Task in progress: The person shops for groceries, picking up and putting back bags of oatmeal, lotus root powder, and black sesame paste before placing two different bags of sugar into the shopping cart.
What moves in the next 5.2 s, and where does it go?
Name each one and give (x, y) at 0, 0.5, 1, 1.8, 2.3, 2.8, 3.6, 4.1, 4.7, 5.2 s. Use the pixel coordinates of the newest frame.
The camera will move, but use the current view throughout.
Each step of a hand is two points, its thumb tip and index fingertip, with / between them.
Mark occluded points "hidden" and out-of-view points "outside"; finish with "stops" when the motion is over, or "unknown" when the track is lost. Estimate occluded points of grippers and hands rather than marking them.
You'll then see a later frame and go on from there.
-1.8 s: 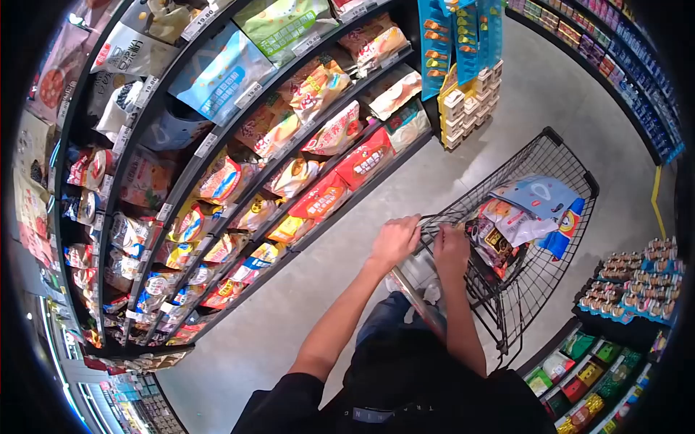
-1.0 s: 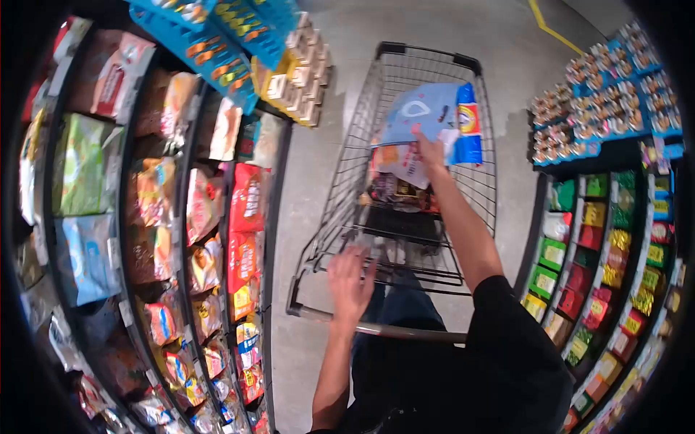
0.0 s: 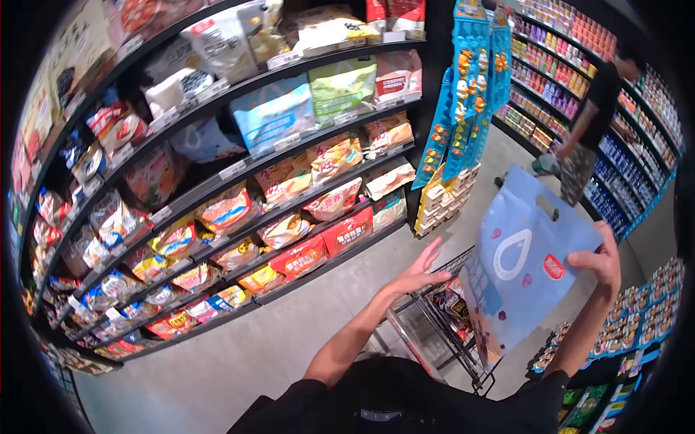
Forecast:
light blue yam and purple potato oatmeal bag: (521, 264) (451, 277) (352, 261) (240, 228) (214, 223) (200, 197) (199, 174) (206, 181) (201, 154) (210, 148)
left hand: (446, 270)/(436, 241) (411, 333)/(423, 302) (335, 303)/(336, 287) (213, 261)/(232, 259) (205, 258)/(201, 251) (186, 237)/(183, 229) (175, 192)/(179, 187) (182, 198)/(187, 196) (172, 159)/(178, 161) (181, 156)/(180, 151)
right hand: (573, 261)/(575, 258) (501, 212)/(489, 210) (394, 300)/(396, 270) (266, 251)/(274, 232) (241, 240)/(248, 221) (221, 210)/(230, 194) (213, 178)/(220, 165) (218, 188)/(226, 176) (208, 145)/(215, 139) (220, 144)/(233, 137)

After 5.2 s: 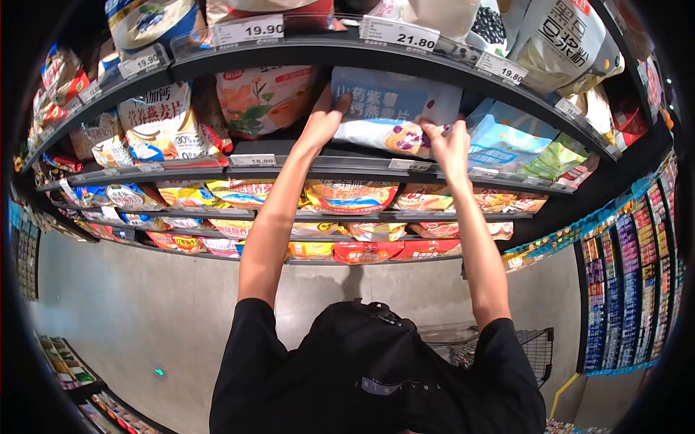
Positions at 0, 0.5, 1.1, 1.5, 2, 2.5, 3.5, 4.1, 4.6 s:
black wire shopping cart: (521, 353) (521, 353) (521, 353) (539, 409) (521, 399) (521, 394) (411, 406) (434, 389) (434, 389)
white lotus root powder bag with flower print: (503, 371) (503, 371) (503, 371) (503, 371) (497, 370) (516, 383) outside outside (324, 425)
left hand: (349, 95)/(343, 81) (349, 128)/(337, 114) (475, 310)/(482, 302) (499, 401)/(503, 398) (484, 403)/(485, 401) (480, 405)/(490, 399) (383, 425)/(404, 408) outside/(380, 413) outside/(297, 408)
right hand: (423, 123)/(443, 127) (428, 170)/(456, 139) (500, 333)/(509, 324) (501, 419)/(508, 416) (486, 376)/(481, 377) (527, 382)/(525, 381) outside outside/(475, 433) outside

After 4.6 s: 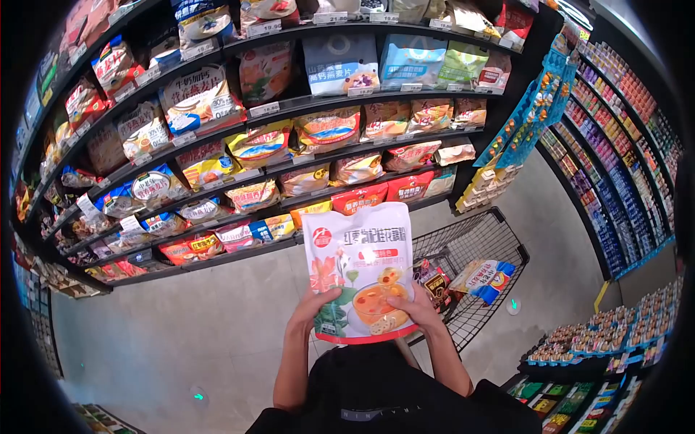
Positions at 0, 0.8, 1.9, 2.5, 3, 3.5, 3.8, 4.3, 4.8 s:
white lotus root powder bag with flower print: (361, 272) (324, 285) (287, 178) (274, 95) (274, 88) (276, 85) (275, 86) (278, 91) (278, 92)
left hand: (341, 290)/(332, 268) (313, 319)/(298, 286) (276, 197)/(261, 186) (262, 100)/(250, 92) (261, 80)/(249, 69) (261, 76)/(250, 69) (265, 76)/(247, 69) (267, 69)/(248, 67) (262, 64)/(252, 78)
right hand: (389, 298)/(389, 278) (359, 307)/(356, 286) (318, 188)/(321, 172) (299, 98)/(301, 90) (293, 81)/(298, 75) (297, 72)/(300, 69) (297, 74)/(301, 71) stops

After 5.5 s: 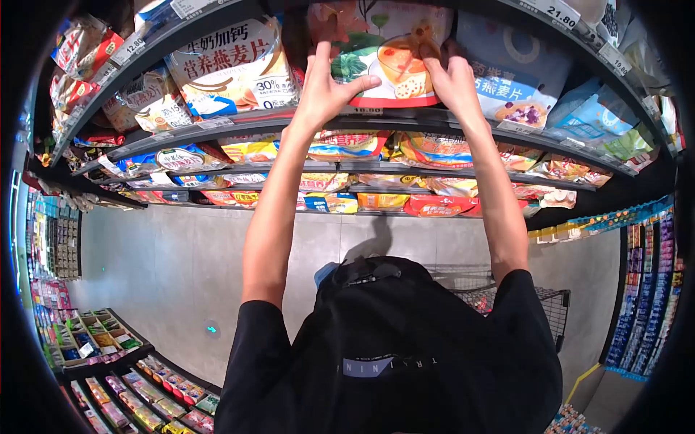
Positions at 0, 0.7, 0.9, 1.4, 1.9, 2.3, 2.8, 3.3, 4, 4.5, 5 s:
black wire shopping cart: (538, 309) (538, 309) (538, 309) (538, 309) (474, 382) (480, 384) (473, 386) (459, 364) (438, 360) (378, 367) (403, 341)
blue and white oatmeal bag with red lettering: (515, 354) (515, 354) (515, 354) (515, 354) (515, 354) (515, 354) (515, 354) (485, 353) (475, 361) (415, 392) (286, 375)
left hand: (378, 83)/(337, 46) (370, 85)/(334, 57) (375, 94)/(333, 60) (382, 135)/(353, 88) (430, 346)/(447, 332) (412, 388)/(420, 381) (406, 384)/(394, 379) (386, 374)/(377, 374) (363, 378)/(353, 375) (303, 378)/(305, 375) (225, 363)/(242, 343)
right hand: (421, 58)/(440, 55) (400, 85)/(423, 67) (405, 90)/(428, 66) (406, 134)/(423, 99) (434, 352)/(449, 345) (420, 390)/(422, 390) (444, 405)/(447, 396) (472, 352)/(466, 344) (468, 377)/(472, 374) outside (279, 430)/(304, 420)

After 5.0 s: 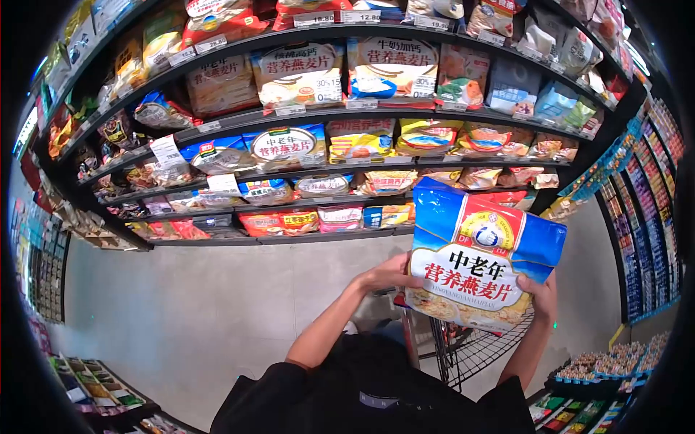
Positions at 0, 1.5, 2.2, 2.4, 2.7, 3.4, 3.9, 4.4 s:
blue and white oatmeal bag with red lettering: (481, 258) (304, 242) (260, 176) (263, 167) (261, 159) (205, 122) (208, 97) (216, 94)
left hand: (422, 281)/(433, 253) (276, 277)/(273, 259) (235, 206)/(234, 202) (235, 195)/(235, 193) (236, 192)/(233, 184) (186, 145)/(186, 135) (187, 98)/(191, 100) (195, 96)/(195, 101)
right hand: (520, 277)/(528, 251) (347, 271)/(341, 240) (296, 192)/(292, 178) (298, 186)/(296, 173) (296, 177)/(295, 166) (228, 126)/(237, 114) (226, 88)/(237, 82) (236, 90)/(251, 91)

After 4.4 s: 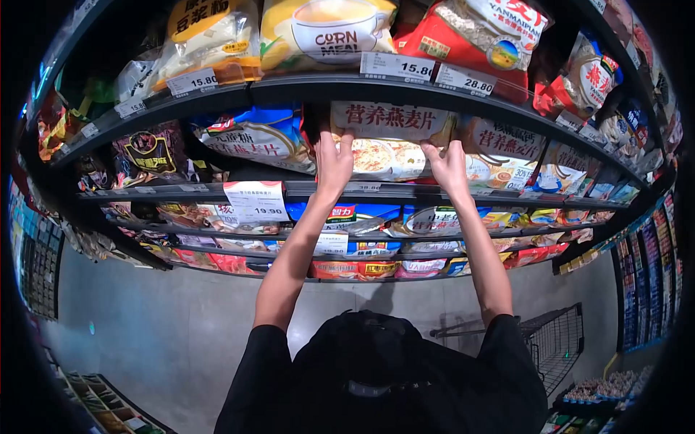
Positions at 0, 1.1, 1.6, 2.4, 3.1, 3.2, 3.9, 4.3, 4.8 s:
black wire shopping cart: (543, 345) (543, 345) (537, 361) (524, 363) (484, 380) (482, 383) (458, 403) (410, 420) (346, 429)
dark purple black sesame paste bag: hidden hidden (524, 361) (524, 361) (467, 374) (460, 371) (471, 380) (471, 404) (349, 433)
left hand: (349, 133)/(339, 137) (384, 214)/(353, 189) (372, 322)/(373, 311) (401, 365)/(398, 363) (444, 418)/(453, 412) (440, 421)/(448, 415) (410, 431)/(416, 423) outside/(367, 423) outside
right hand: (422, 145)/(441, 154) (456, 244)/(476, 223) (539, 380)/(544, 381) (505, 398)/(504, 405) (477, 390)/(471, 389) (462, 389)/(456, 387) (479, 384)/(479, 384) outside outside

